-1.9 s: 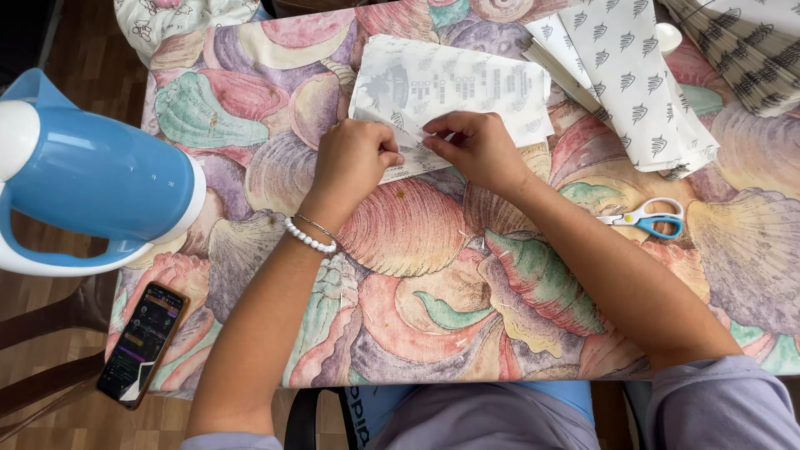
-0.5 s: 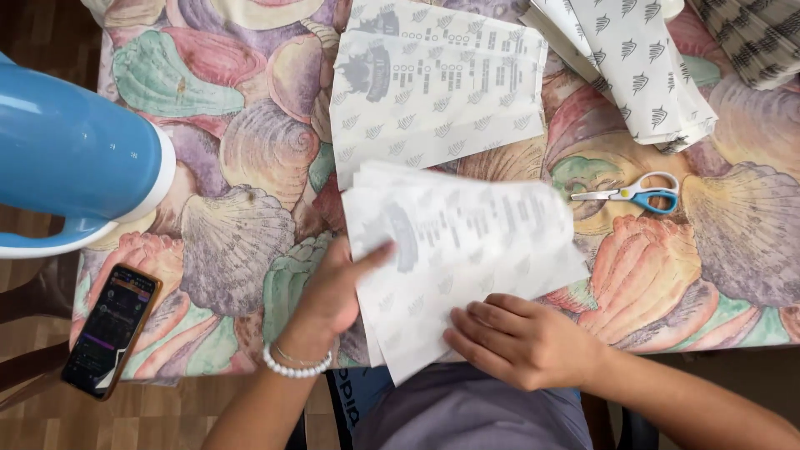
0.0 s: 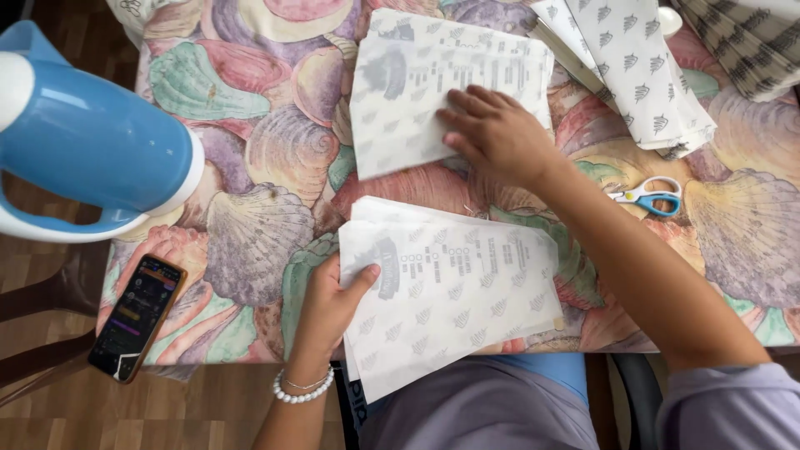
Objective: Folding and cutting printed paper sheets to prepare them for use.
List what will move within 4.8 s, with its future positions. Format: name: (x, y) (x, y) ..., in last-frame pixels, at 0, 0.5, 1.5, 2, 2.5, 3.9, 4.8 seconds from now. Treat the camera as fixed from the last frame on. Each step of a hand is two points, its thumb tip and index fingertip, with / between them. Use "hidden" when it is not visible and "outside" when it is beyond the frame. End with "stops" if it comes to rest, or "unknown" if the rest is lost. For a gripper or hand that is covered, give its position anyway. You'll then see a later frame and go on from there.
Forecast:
thin bunch of printed paper sheets: (444, 288) (457, 273) (499, 257) (504, 253) (505, 248) (518, 251) (522, 252)
left hand: (377, 268)/(375, 259) (364, 268)/(367, 246) (403, 258)/(400, 253) (406, 255)/(400, 250) (424, 256)/(431, 234) (417, 269)/(416, 258) (423, 269)/(417, 254)
right hand: (444, 139)/(434, 111) (719, 252)/(630, 144) (575, 266)/(649, 212) (591, 264)/(677, 218) (603, 249)/(664, 195) (599, 262)/(653, 213) (597, 263)/(625, 225)

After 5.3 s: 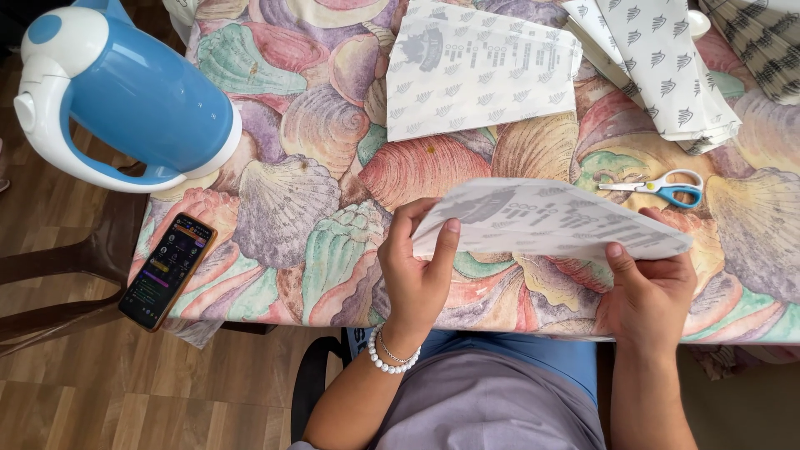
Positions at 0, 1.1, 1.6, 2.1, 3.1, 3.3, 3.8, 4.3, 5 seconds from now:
thin bunch of printed paper sheets: (544, 221) (550, 220) (552, 218) (536, 217) (506, 263) (508, 267) (508, 270) (508, 270) (521, 237)
left hand: (450, 221)/(437, 206) (453, 226)/(450, 222) (448, 225)/(447, 214) (450, 227)/(450, 217) (433, 197)/(442, 184) (434, 195)/(439, 194) (433, 195)/(434, 196) (435, 198)/(436, 196) (452, 216)/(455, 228)
right hand: (615, 246)/(645, 214) (617, 238)/(687, 197) (616, 233)/(705, 194) (584, 181)/(591, 175) (499, 201)/(498, 195) (497, 201)/(496, 196) (497, 201)/(496, 197) (507, 204)/(500, 203) (565, 199)/(568, 170)

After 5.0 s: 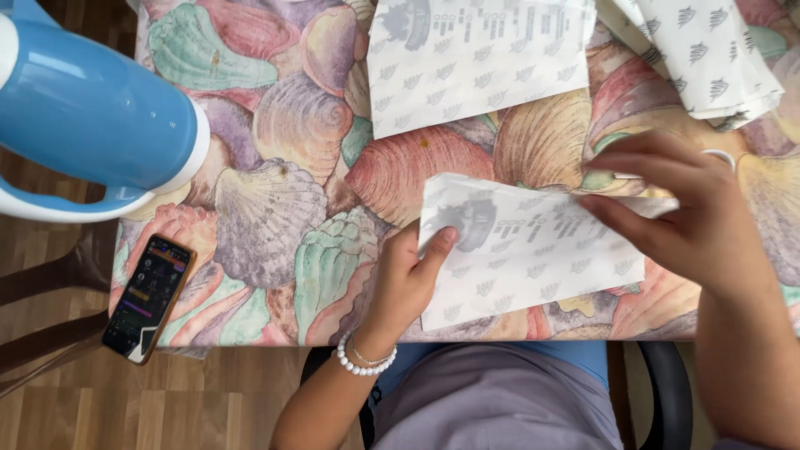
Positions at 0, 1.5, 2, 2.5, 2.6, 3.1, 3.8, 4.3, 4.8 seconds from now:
thin bunch of printed paper sheets: (531, 250) (559, 252) (562, 256) (559, 250) (559, 250) (563, 270) (556, 300) (519, 270) (521, 274)
left hand: (452, 230)/(456, 238) (463, 252)/(458, 239) (475, 267)/(467, 261) (477, 269)/(473, 264) (478, 270)/(471, 264) (480, 269)/(464, 265) (482, 304)/(471, 295) (435, 192)/(439, 190) (431, 197)/(428, 203)
right hand: (582, 204)/(586, 170) (649, 257)/(684, 227) (635, 251)/(674, 206) (604, 247)/(646, 194) (603, 247)/(643, 191) (700, 239)/outside (538, 241)/(542, 241) (491, 198)/(490, 193) (507, 202)/(506, 199)

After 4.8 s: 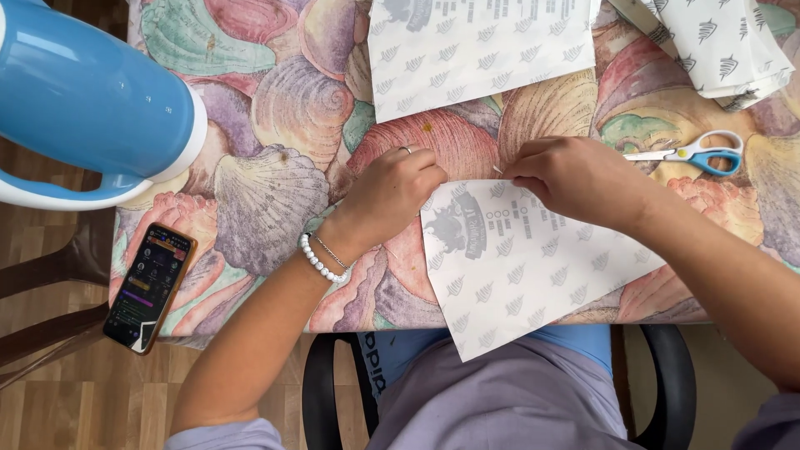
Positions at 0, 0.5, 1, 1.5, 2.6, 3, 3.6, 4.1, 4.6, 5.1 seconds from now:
thin bunch of printed paper sheets: (528, 257) (529, 261) (526, 264) (530, 261) (543, 261) (545, 263) (543, 262) stops
left hand: (436, 181)/(432, 187) (447, 190)/(445, 193) (443, 188)/(432, 205) (418, 198)/(427, 192) (454, 210)/(478, 182) (461, 220)/(496, 180) (461, 220)/(497, 185) (487, 220)/(515, 187) (513, 223)/(534, 184) (513, 228)/(539, 184)
right hand: (513, 184)/(512, 181) (528, 195)/(530, 200) (530, 191)/(475, 185) (518, 187)/(475, 187) (627, 170)/(608, 182) (624, 194)/(634, 208) (638, 191)/(638, 213) (634, 199)/(635, 217) stops

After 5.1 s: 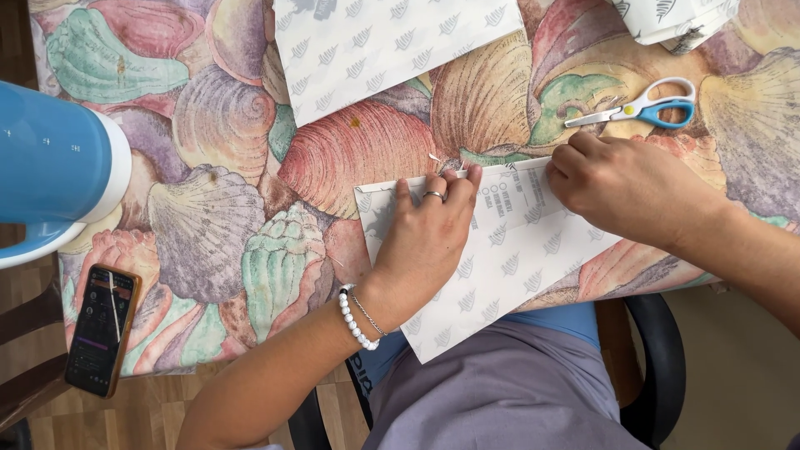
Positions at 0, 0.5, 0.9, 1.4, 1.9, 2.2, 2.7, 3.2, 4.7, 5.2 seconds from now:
thin bunch of printed paper sheets: (488, 246) (486, 249) (491, 246) (487, 250) (488, 241) (483, 245) (547, 210) (501, 200) (475, 203) (505, 178)
left hand: (455, 216)/(474, 166) (458, 215)/(480, 167) (457, 212)/(476, 166) (453, 210)/(475, 169) (464, 203)/(482, 167) (455, 170)/(479, 178) (480, 165)/(478, 157) (432, 254)/(431, 230) (360, 238)/(363, 228) (337, 228)/(342, 218)
right hand: (585, 165)/(582, 180) (570, 174)/(516, 165) (588, 170)/(563, 157) (543, 177)/(475, 167) (693, 155)/(624, 149) (715, 226)/(688, 182) (652, 206)/(703, 112) (535, 224)/(563, 148) (421, 323)/(414, 290) (584, 185)/(604, 120)

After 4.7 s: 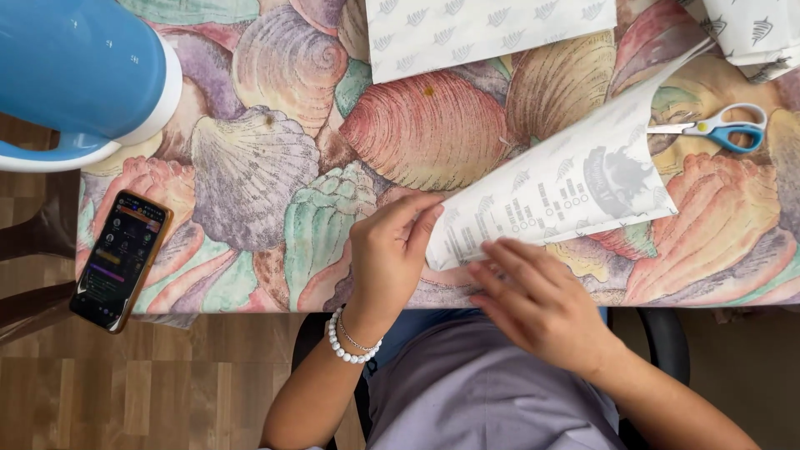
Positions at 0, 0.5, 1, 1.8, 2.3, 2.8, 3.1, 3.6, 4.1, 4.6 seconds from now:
thin bunch of printed paper sheets: (569, 188) (596, 170) (593, 162) (560, 185) (573, 200) (584, 206) (582, 207) (577, 206) stops
left hand: (437, 206)/(441, 197) (419, 192)/(422, 184) (422, 188)/(426, 164) (419, 192)/(427, 182) (442, 251)/(454, 243) (447, 265)/(454, 258) (452, 264)/(453, 256) (450, 264)/(449, 259) (444, 260)/(446, 259) (443, 260)/(439, 269)
right hand: (474, 303)/(475, 269) (661, 191)/(691, 132) (649, 195)/(683, 139) (611, 183)/(704, 135) (464, 316)/(474, 268) (482, 312)/(483, 275) (515, 249)/(507, 250) (536, 246)/(521, 247) (561, 255)/(540, 241) (596, 250)/(575, 238)

